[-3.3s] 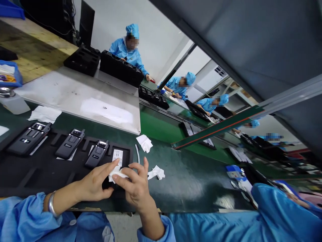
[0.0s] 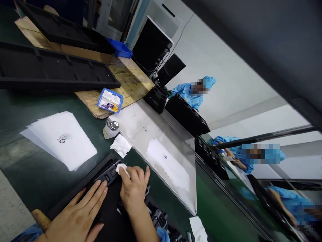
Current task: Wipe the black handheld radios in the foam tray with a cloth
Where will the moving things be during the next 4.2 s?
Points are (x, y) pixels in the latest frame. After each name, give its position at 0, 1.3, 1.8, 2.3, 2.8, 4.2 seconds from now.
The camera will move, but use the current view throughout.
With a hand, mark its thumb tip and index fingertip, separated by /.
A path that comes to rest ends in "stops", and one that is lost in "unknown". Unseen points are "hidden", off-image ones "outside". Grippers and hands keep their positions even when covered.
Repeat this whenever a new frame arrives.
white wiping cloth: (122, 169) (121, 163) (106, 175) (111, 189) (103, 175) (148, 190)
left hand: (100, 218)/(110, 191) (102, 218)/(109, 191) (96, 216)/(103, 194) (92, 215)/(104, 195) (92, 214)/(104, 195) (118, 238)/(137, 222)
right hand: (125, 172)/(118, 165) (125, 172)/(121, 163) (108, 188)/(105, 178) (109, 192)/(106, 182) (101, 187)/(101, 178) (148, 197)/(144, 188)

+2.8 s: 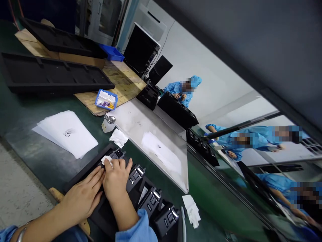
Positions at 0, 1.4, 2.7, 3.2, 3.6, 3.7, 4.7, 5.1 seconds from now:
white wiping cloth: (106, 160) (145, 171) (133, 177) (137, 187) (137, 189) (135, 181) (133, 182) (133, 188)
left hand: (100, 190)/(108, 175) (121, 207)/(136, 194) (120, 207)/(129, 193) stops
right hand: (106, 170)/(105, 162) (145, 177)/(141, 170) (134, 187)/(132, 178) (136, 190)/(134, 181) (137, 192)/(135, 183) (135, 188)/(133, 180) (134, 188)/(131, 179) (135, 190)/(131, 182)

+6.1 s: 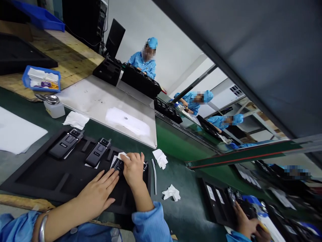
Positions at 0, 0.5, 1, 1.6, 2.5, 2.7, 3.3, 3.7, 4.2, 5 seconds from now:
white wiping cloth: (122, 156) (124, 153) (130, 155) (127, 153) (141, 184) (144, 186) (128, 177) (126, 177) (149, 188) (155, 193)
black handheld radio: (145, 168) (145, 168) (145, 168) (145, 168) (145, 168) (145, 168) (145, 168) (145, 168) (145, 168) (145, 182)
black handheld radio: (117, 167) (117, 167) (117, 167) (117, 167) (129, 162) (129, 164) (118, 185) (116, 184) (122, 165) (121, 163)
left hand: (112, 193)/(121, 178) (112, 193)/(121, 177) (111, 192)/(121, 177) (112, 192)/(121, 177) (132, 163)/(132, 144) (129, 170)/(134, 148) (116, 192)/(120, 169) (115, 190)/(118, 167) (129, 156)/(126, 138) (148, 190)/(153, 167)
right hand: (127, 158)/(121, 154) (126, 159)/(120, 154) (133, 159)/(128, 155) (131, 159)/(127, 153) (144, 192)/(142, 184) (147, 193)/(146, 184) (137, 181)/(126, 180) (133, 182)/(122, 181) (153, 195)/(152, 186) (157, 198)/(157, 191)

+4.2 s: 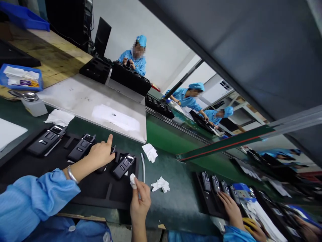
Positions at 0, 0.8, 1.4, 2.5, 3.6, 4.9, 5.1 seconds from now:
white wiping cloth: (133, 180) (139, 184) (137, 185) (128, 154) (138, 158) (145, 161) (131, 170)
black handheld radio: (123, 167) (128, 174) (131, 165) (127, 166) stops
left hand: (113, 150)/(110, 133) (129, 181)/(131, 157) (135, 169)/(134, 146) (129, 203)/(132, 180) (122, 196)/(132, 181) (122, 193)/(132, 180) (121, 196)/(125, 181)
right hand: (137, 186)/(135, 178) (141, 189)/(141, 182) (139, 191)/(139, 184) (133, 158)/(127, 154) (143, 162)/(136, 156) (150, 169)/(145, 164) (137, 173)/(131, 168)

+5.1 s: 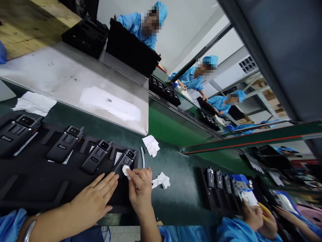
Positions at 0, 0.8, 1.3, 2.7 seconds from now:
white wiping cloth: (126, 171) (118, 169) (112, 170) (52, 145)
left hand: (114, 200)/(120, 182) (109, 202)/(117, 182) (96, 202)/(104, 185) (50, 187)/(58, 167)
right hand: (134, 175)/(127, 169) (126, 174)/(119, 168) (118, 174)/(110, 168) (61, 152)/(50, 146)

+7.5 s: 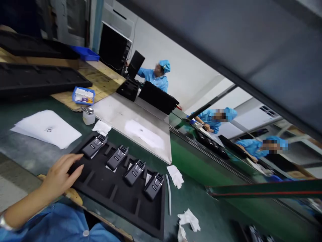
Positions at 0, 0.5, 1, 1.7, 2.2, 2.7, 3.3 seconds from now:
black handheld radio: (94, 146) (94, 143) (79, 156) (84, 160) (87, 155) stops
small white wipe: hidden hidden (152, 188) (97, 143) (97, 140) (98, 139) (136, 191)
left hand: (81, 165)/(85, 156) (98, 150)/(94, 136) (81, 155)/(84, 155) (85, 147)/(90, 156) (75, 156)/(81, 158) (65, 164)/(70, 160) (122, 165)/(121, 145)

